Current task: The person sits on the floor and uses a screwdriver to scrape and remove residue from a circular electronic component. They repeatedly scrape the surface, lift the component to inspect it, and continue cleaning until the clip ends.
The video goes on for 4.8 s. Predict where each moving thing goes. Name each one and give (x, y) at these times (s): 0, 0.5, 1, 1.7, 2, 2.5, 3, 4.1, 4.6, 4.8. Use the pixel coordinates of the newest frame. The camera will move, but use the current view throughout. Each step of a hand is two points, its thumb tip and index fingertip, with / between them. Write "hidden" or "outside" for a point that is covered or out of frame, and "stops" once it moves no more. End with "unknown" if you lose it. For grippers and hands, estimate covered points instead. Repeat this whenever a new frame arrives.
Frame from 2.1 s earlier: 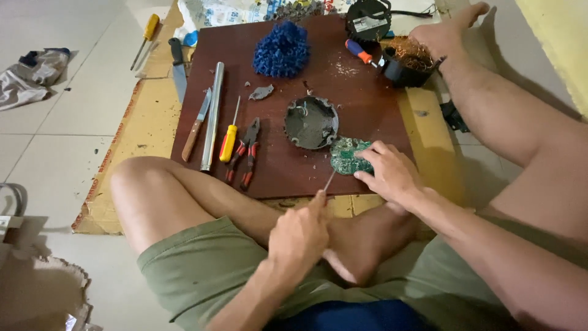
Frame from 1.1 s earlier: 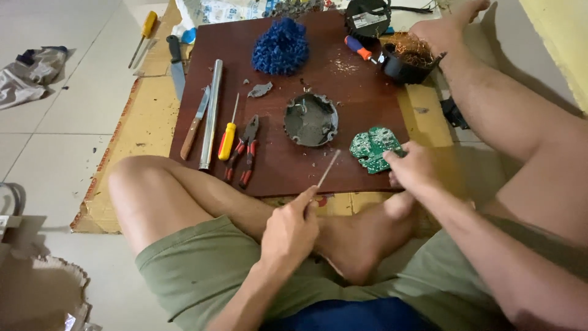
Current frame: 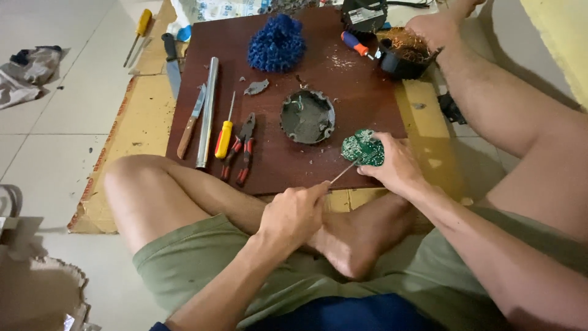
green circuit board: (363, 148) (361, 149) (355, 147) (352, 148) (351, 149) (350, 151) (347, 151) (346, 149) (390, 152) (387, 150)
long screwdriver with dark purple handle: (331, 182) (328, 180) (328, 181) (322, 175) (332, 185) (328, 185) (319, 192) (290, 173) stops
left hand: (318, 201)/(328, 189) (316, 199)/(324, 189) (319, 201)/(327, 189) (316, 194)/(321, 183) (321, 202)/(330, 195) (313, 199)/(325, 194) (314, 201)/(320, 192) (285, 179)/(288, 169) stops
right hand: (361, 173)/(373, 138) (360, 174)/(373, 138) (360, 171)/(369, 145) (362, 172)/(371, 150) (348, 176)/(365, 130) (353, 175)/(362, 140) (352, 177)/(360, 140) (365, 161)/(360, 154) (411, 136)/(419, 145) (409, 140)/(413, 148)

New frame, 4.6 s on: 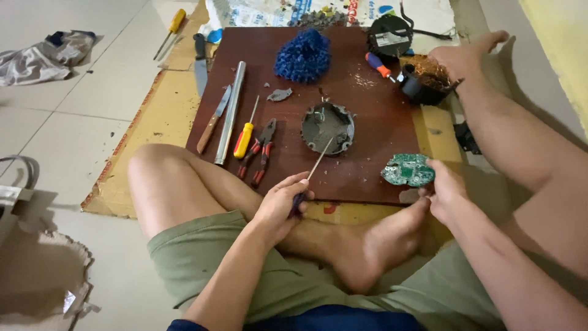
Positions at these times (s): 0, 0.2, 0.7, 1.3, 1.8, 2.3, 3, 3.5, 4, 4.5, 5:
green circuit board: (408, 170) (405, 168) (414, 161) (432, 75) (424, 72) stops
round black casing with wires: (328, 129) (328, 129) (328, 129) (328, 129) (328, 129) (335, 124) (365, 160) (362, 169) (366, 167) (366, 173) (363, 174)
long screwdriver with dark purple handle: (308, 179) (309, 180) (309, 180) (311, 178) (309, 179) (293, 171) (324, 188) (321, 181) (338, 165) (324, 168) (318, 178)
left hand: (304, 181)/(306, 172) (306, 181)/(306, 173) (307, 183)/(308, 174) (305, 182)/(311, 176) (306, 181)/(307, 176) (292, 179)/(295, 170) (314, 199)/(323, 197) (313, 193)/(320, 188) (327, 170)/(327, 173) (317, 173)/(320, 168) (316, 189)/(320, 178)
right hand: (427, 158)/(432, 168) (425, 162)/(427, 170) (424, 165)/(429, 171) (454, 79)/(445, 84) (392, 170)/(389, 170) (348, 137)/(363, 131) (386, 142)/(386, 143) (383, 148)/(387, 152) (382, 154)/(388, 148) (387, 160)/(386, 159) (372, 161)/(355, 145)

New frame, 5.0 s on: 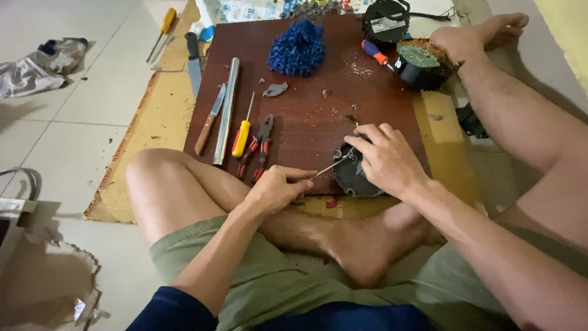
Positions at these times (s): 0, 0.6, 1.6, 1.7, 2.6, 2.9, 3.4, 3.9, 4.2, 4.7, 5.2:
round black casing with wires: (360, 168) (362, 172) (371, 169) (373, 170) (373, 174) (373, 173) (374, 165) (374, 165) (382, 145) (380, 148) (372, 170)
long screwdriver with dark purple handle: (314, 176) (318, 175) (321, 175) (323, 175) (327, 181) (327, 181) (326, 184) (323, 181) (328, 183) (346, 179) (342, 179)
gray residue fragment: hidden hidden hidden hidden hidden hidden (407, 137) (361, 62) stops
left hand: (313, 187)/(316, 175) (310, 187)/(315, 176) (312, 188)/(316, 179) (312, 188)/(318, 178) (318, 193)/(320, 185) (317, 193)/(322, 182) (317, 195)/(321, 186) (314, 192)/(320, 182) (325, 192)/(330, 182) (333, 191)/(341, 188) (335, 191)/(341, 185)
right hand: (369, 154)/(350, 139) (366, 161)/(362, 153) (382, 170)/(388, 160) (383, 171)/(389, 159) (372, 188)/(390, 156) (395, 184)/(394, 158) (391, 150)/(391, 149) (374, 122)/(388, 133) (410, 129)/(414, 138) (396, 118)/(400, 127) (376, 137)/(388, 141)

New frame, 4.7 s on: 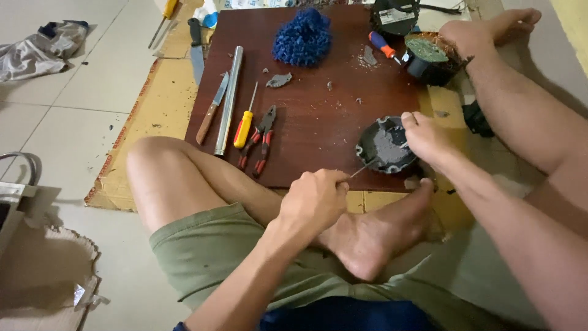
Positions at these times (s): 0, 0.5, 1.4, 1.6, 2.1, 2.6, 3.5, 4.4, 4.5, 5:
round black casing with wires: (387, 144) (378, 167) (383, 134) (376, 136) (373, 160) (373, 161) (380, 160) (380, 159) (382, 158) (383, 155)
long screwdriver with dark purple handle: (352, 176) (349, 175) (343, 166) (336, 162) (355, 182) (355, 184) (362, 194) (378, 180) (380, 180) (373, 182)
left hand: (339, 187)/(347, 184) (341, 187)/(347, 182) (328, 181)/(340, 176) (325, 177)/(333, 174) (339, 193)/(348, 198) (341, 193)/(346, 197) (349, 221)/(351, 210) (363, 210)/(373, 188) (372, 199)/(378, 191) (360, 216)/(362, 206)
right hand: (405, 115)/(407, 124) (383, 133)/(395, 138) (407, 117)/(412, 129) (400, 114)/(407, 128) (389, 140)/(393, 142) (396, 137)/(398, 139) (411, 135)/(399, 142) (408, 136)/(403, 141) (409, 137)/(407, 142) (420, 138)/(411, 150)

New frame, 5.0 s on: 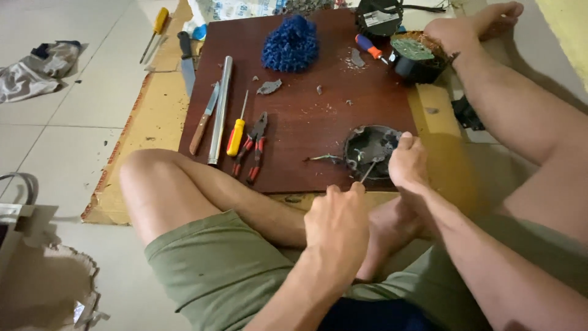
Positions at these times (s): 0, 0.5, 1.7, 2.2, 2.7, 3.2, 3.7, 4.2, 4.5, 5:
round black casing with wires: (373, 154) (371, 144) (372, 145) (370, 151) (372, 152) (376, 148) (379, 145) (374, 139) stops
long screwdriver with dark purple handle: (362, 181) (356, 176) (357, 173) (347, 175) (355, 179) (359, 180) (320, 191) (289, 164) (302, 168) (300, 166)
left hand: (351, 215)/(353, 206) (351, 191)/(355, 181) (349, 193)/(354, 177) (335, 187)/(339, 184) (347, 195)/(351, 185) (351, 196)/(358, 186) (318, 183)/(326, 189) (277, 161)/(289, 157) (301, 170)/(297, 164) (298, 168)/(296, 163)
right hand: (409, 135)/(401, 147) (401, 134)/(413, 145) (399, 123)/(393, 131) (399, 124)/(395, 131) (402, 127)/(399, 136) (383, 168)/(378, 148) (389, 158)/(373, 145) (383, 142)/(379, 136) (380, 136)/(380, 133) (383, 131)/(386, 125)

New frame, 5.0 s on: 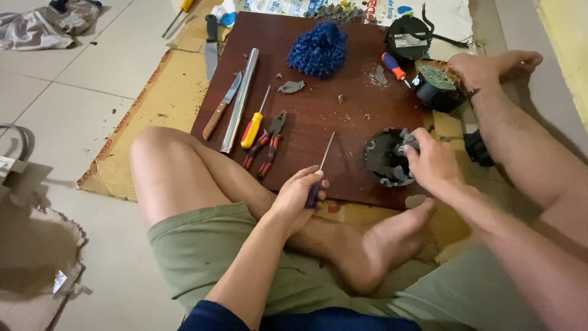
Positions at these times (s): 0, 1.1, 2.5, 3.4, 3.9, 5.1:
round black casing with wires: (393, 158) (393, 158) (386, 156) (384, 159) (383, 166) (385, 164)
long screwdriver with dark purple handle: (321, 169) (324, 171) (365, 179) (372, 183) (358, 177) (379, 196)
gray residue fragment: (409, 141) (360, 57) stops
left hand: (320, 171)/(316, 166) (324, 172)/(319, 167) (360, 190)/(363, 182) (369, 188)/(369, 184) (351, 190)/(354, 181) (367, 198)/(371, 190)
right hand: (405, 150)/(409, 145) (439, 148)/(446, 136) (413, 144)/(411, 145) (408, 147)/(406, 149) (405, 150)/(404, 151) (412, 155)/(410, 158)

